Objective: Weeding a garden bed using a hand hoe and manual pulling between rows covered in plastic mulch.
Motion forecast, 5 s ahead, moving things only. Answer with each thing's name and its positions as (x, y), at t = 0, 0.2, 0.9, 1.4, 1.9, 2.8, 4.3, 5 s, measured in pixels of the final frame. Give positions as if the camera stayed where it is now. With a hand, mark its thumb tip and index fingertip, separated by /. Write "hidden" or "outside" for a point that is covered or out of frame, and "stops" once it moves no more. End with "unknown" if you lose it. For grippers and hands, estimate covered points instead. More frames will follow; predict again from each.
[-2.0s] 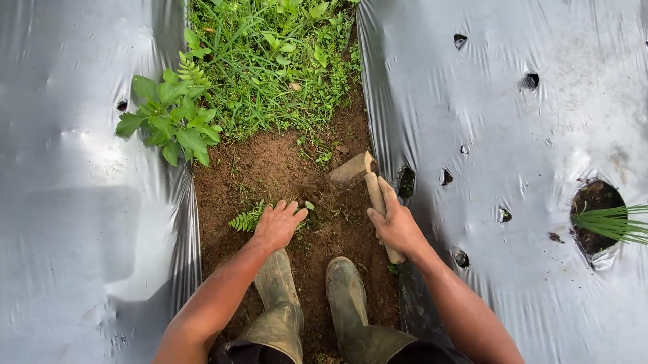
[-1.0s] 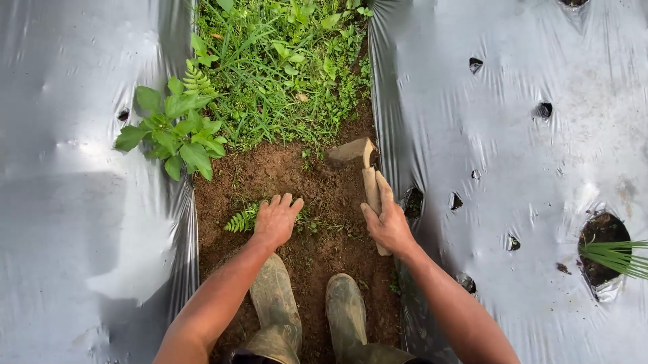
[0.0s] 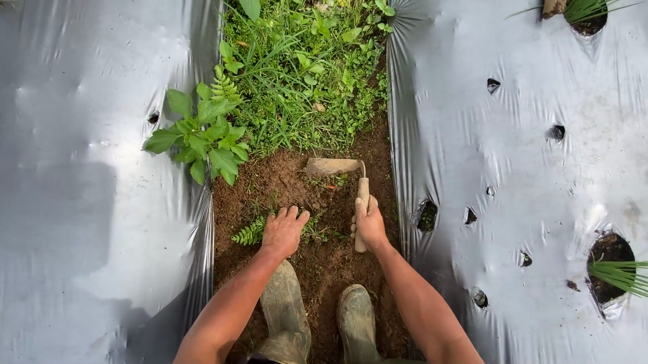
hand hoe with wooden handle: (363, 186) (366, 171) (360, 200) (355, 216) (367, 212) (333, 223) (374, 165) (374, 165)
clump of uprooted weeds: (283, 230) (283, 230) (283, 230) (283, 230) (283, 230) (281, 242) (270, 238) (265, 233)
left hand: (294, 228)/(304, 217) (294, 230)/(304, 217) (298, 240)/(309, 227) (300, 250)/(312, 238) (286, 261)/(298, 246) (294, 260)/(297, 232) (278, 239)/(262, 222) (271, 230)/(251, 216)
right hand: (360, 199)/(365, 196) (361, 182)/(364, 180) (357, 217)/(361, 212) (349, 234)/(356, 228) (358, 225)/(365, 223) (333, 244)/(340, 235) (289, 256)/(280, 220) (307, 240)/(317, 200)

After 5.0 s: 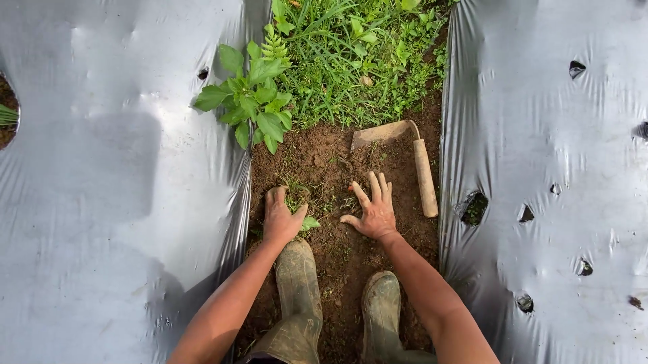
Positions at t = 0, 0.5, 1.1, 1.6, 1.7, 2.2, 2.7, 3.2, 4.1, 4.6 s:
clump of uprooted weeds: (295, 208) (287, 209) (301, 206) (299, 204) (299, 204) (315, 209) (323, 225) (334, 223) (339, 223) (321, 215)
left hand: (307, 206)/(287, 189) (295, 215)/(273, 200) (307, 202)/(284, 188) (308, 205)/(282, 194) (307, 204)/(282, 193) (328, 212)/(305, 195) (323, 194)/(305, 181) (347, 238)/(325, 200) (351, 245)/(326, 202) (325, 193)/(312, 176)
right hand: (339, 221)/(354, 180) (304, 215)/(299, 198) (358, 173)/(378, 143) (319, 178)/(303, 162) (305, 172)/(288, 157) (343, 210)/(347, 204) (326, 217)/(321, 195) (353, 186)/(350, 182) (350, 197)/(351, 198) (327, 238)/(316, 209)

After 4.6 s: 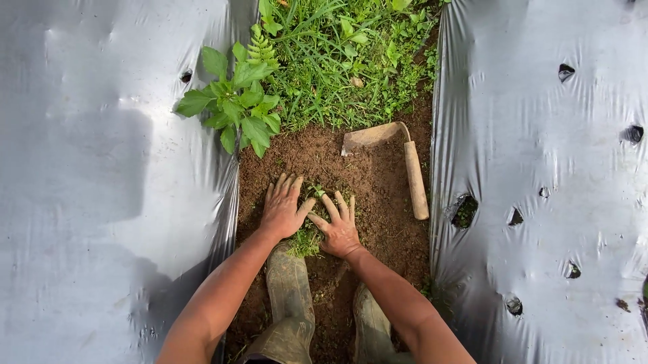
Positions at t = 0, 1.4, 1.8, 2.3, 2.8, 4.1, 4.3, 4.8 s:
clump of uprooted weeds: (311, 218) (294, 206) (284, 208) (310, 209) (308, 206) (321, 205) (313, 185) (289, 194)
left hand: (315, 197)/(301, 178) (310, 209)/(284, 187) (301, 195)/(270, 181) (330, 224)/(310, 181) (309, 221)/(292, 183) (293, 220)/(311, 187) (298, 205)/(300, 164) (286, 201)/(276, 192)
right hand: (318, 241)/(306, 212) (294, 228)/(290, 186) (297, 215)/(275, 185) (316, 212)/(310, 188) (316, 228)/(305, 177) (327, 223)/(323, 186) (318, 201)/(320, 163) (296, 199)/(294, 184)

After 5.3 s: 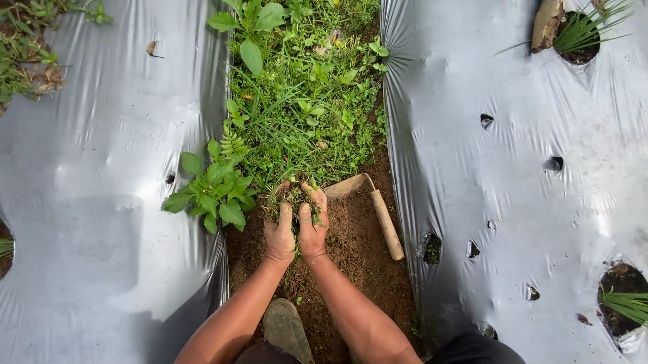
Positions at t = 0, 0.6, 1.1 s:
clump of uprooted weeds: (295, 200) (410, 251) outside
left hand: (295, 199)/(292, 200) (434, 277)/(404, 234) outside
right hand: (304, 203)/(303, 188) (419, 251)/(436, 230) outside

